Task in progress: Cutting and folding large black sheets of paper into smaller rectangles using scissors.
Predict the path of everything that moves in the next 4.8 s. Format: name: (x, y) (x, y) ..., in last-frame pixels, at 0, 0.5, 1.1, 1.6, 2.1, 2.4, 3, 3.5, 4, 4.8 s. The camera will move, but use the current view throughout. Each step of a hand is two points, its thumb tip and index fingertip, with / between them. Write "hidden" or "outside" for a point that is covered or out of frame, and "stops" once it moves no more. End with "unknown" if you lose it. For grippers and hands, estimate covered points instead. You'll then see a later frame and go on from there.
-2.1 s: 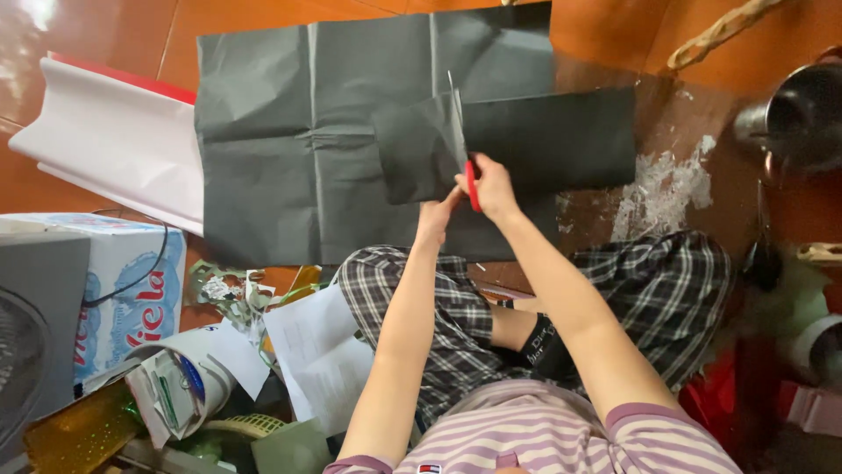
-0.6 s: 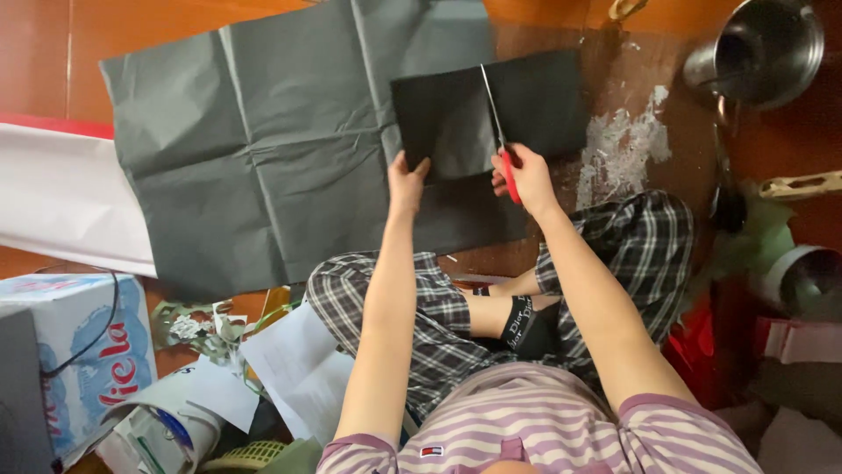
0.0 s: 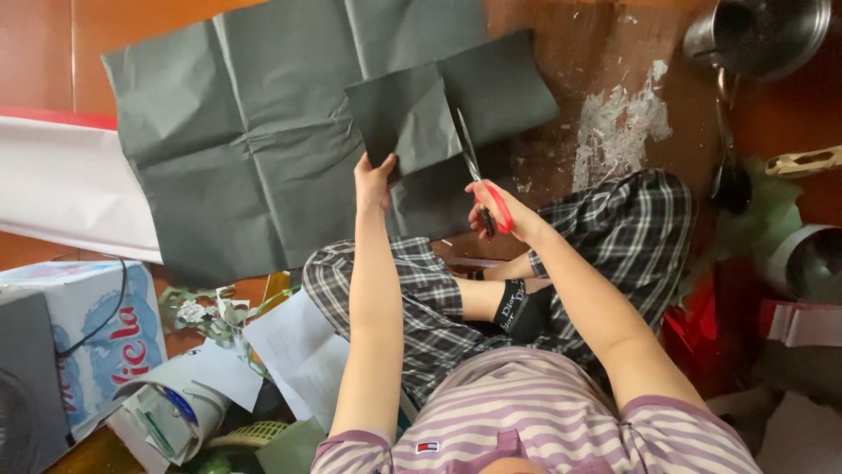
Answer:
red-handled scissors: (476, 178) (477, 171) (477, 163) (473, 135) (468, 127) (484, 116) (553, 97) (557, 98) (541, 85) (563, 115)
small folded black paper: (451, 103) (455, 107) (463, 116) (466, 119) (455, 115) (452, 118) (499, 110) (498, 114) (474, 135) (560, 112)
left hand: (394, 153)/(383, 148) (398, 155)/(389, 150) (405, 156)/(395, 149) (411, 160)/(400, 151) (399, 157)/(390, 151) (413, 159)/(401, 154) (477, 150)/(465, 132) (486, 124)/(467, 120) (466, 152)/(455, 150) (254, 248)/(250, 241)
right hand: (477, 180)/(469, 187) (470, 176)/(468, 186) (470, 159)/(469, 180) (463, 131)/(462, 152) (459, 128)/(460, 144) (452, 137)/(466, 128) (537, 132)/(554, 104) (541, 130)/(558, 104) (528, 102)/(525, 96) (572, 111)/(584, 101)

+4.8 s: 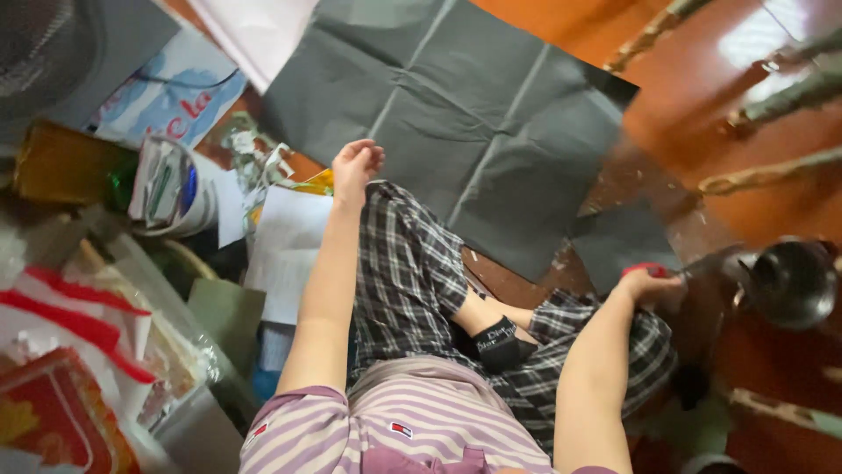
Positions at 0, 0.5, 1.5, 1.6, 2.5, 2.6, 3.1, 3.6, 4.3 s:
red-handled scissors: (654, 270) (626, 272) (669, 293) stops
large black paper sheet: (447, 118) (447, 117) (524, 159) (526, 155) (526, 155) (526, 155) (526, 155) (537, 158) (504, 143)
bunch of green and white paper scraps: (257, 155) (257, 155) (257, 155) (366, 132) (328, 171) (322, 178) stops
left hand: (367, 150)/(369, 142) (307, 142)/(291, 146) (426, 202)/(429, 187) (408, 169)/(411, 170) (287, 159)/(289, 157) (324, 169)/(328, 155) (441, 168)/(434, 157) (404, 167)/(389, 160) (417, 146)/(420, 144)
right hand: (657, 274)/(674, 274) (675, 264)/(652, 276) (616, 281)/(636, 276) (612, 284)/(634, 280) (577, 264)/(590, 257) (575, 261)/(589, 257) (572, 259)/(585, 260) (567, 253)/(593, 263) (577, 230)/(580, 195)

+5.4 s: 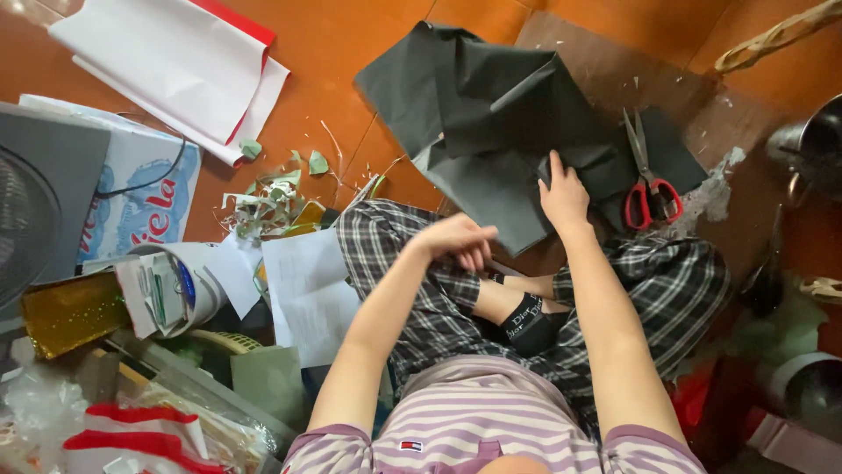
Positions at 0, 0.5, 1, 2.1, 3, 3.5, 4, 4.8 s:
large black paper sheet: (489, 132) (487, 132) (484, 134) (481, 128) (501, 98) (480, 133) (475, 130) (548, 161)
left hand: (498, 229)/(485, 256) (438, 137)/(433, 135) (436, 143)/(433, 134) (444, 167)/(440, 164) (449, 167)/(444, 140) (417, 134)/(421, 136) (440, 132)/(438, 139) (530, 203)/(533, 192)
right hand: (542, 182)/(553, 153) (541, 184)/(553, 152) (540, 185)/(553, 153) (543, 173)/(546, 145) (572, 120)/(575, 91) (478, 223)/(468, 199) (476, 232)/(464, 203) (579, 198)/(619, 154)

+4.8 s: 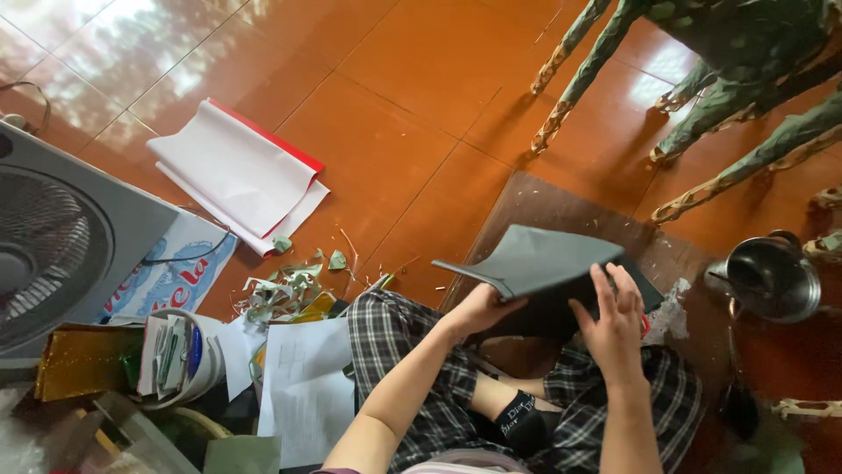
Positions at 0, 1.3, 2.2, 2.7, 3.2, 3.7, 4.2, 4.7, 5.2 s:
red-handled scissors: (643, 323) (643, 323) (643, 323) (643, 323) (598, 294) (609, 305) (628, 301) (634, 299) (658, 290)
small folded black paper: (641, 283) (641, 283) (641, 283) (641, 283) (582, 286) (598, 293) (639, 281) (664, 282) (686, 288)
large black paper sheet: (539, 274) (578, 340) (292, 169) (230, 178) stops
left hand: (527, 303)/(528, 295) (490, 338)/(506, 301) (220, 190)/(229, 198) (381, 253)/(385, 246) (453, 285)/(455, 282) (455, 297)/(456, 292) (452, 298)/(451, 294) (522, 301)/(523, 294) (569, 301)/(550, 282)
right hand: (566, 302)/(592, 267) (628, 346)/(640, 337) (590, 317)/(588, 310) (568, 326)/(570, 320) (613, 297)/(628, 280) (621, 310)/(646, 303) (619, 314)/(627, 315) (607, 327)/(621, 313) (614, 320)/(619, 311)

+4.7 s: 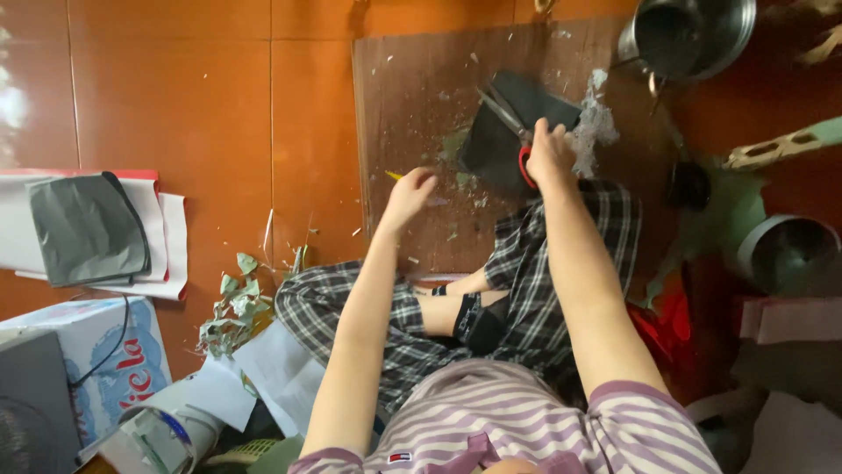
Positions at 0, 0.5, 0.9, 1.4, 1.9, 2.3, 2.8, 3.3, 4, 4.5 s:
red-handled scissors: (521, 137) (528, 124) (500, 146) (420, 208) (346, 335) (285, 418) outside outside outside outside
small folded black paper: (513, 129) (518, 139) (492, 157) (360, 182) (352, 306) (296, 295) (246, 308) (279, 305) (303, 307) (328, 324)
left hand: (436, 184)/(435, 174) (489, 146)/(464, 136) (480, 169)/(469, 153) (372, 206)/(355, 202) (330, 313)/(300, 274) (302, 320)/(291, 313) (255, 336)/(254, 325) (274, 330)/(267, 324) (289, 325)/(278, 321) (314, 332)/(300, 328)
right hand: (536, 151)/(543, 129) (535, 145)/(537, 131) (501, 151)/(506, 133) (416, 184)/(419, 174) (400, 286)/(385, 244) (361, 310)/(353, 276) (396, 390)/(378, 389) (420, 336)/(375, 368) (415, 333)/(394, 355) (393, 333)/(384, 372)

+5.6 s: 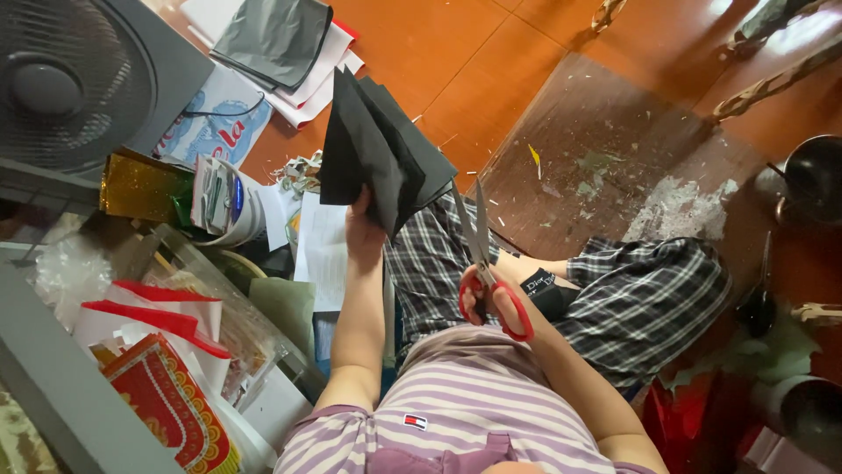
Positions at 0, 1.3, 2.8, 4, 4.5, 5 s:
red-handled scissors: (483, 270) (493, 266) (498, 264) (519, 240) (493, 276) (494, 271)
small folded black paper: (382, 151) (383, 149) (414, 175) (440, 224) (380, 140) (384, 140)
left hand: (362, 185)/(370, 177) (361, 180)/(367, 172) (381, 196)/(382, 180) (421, 219)/(415, 202) (366, 183)/(377, 173) (366, 181)/(378, 173)
right hand: (502, 285)/(462, 284) (533, 265)/(471, 276) (545, 265)/(477, 271) (533, 261)/(489, 258) (507, 298)/(473, 291) (518, 287)/(472, 286)

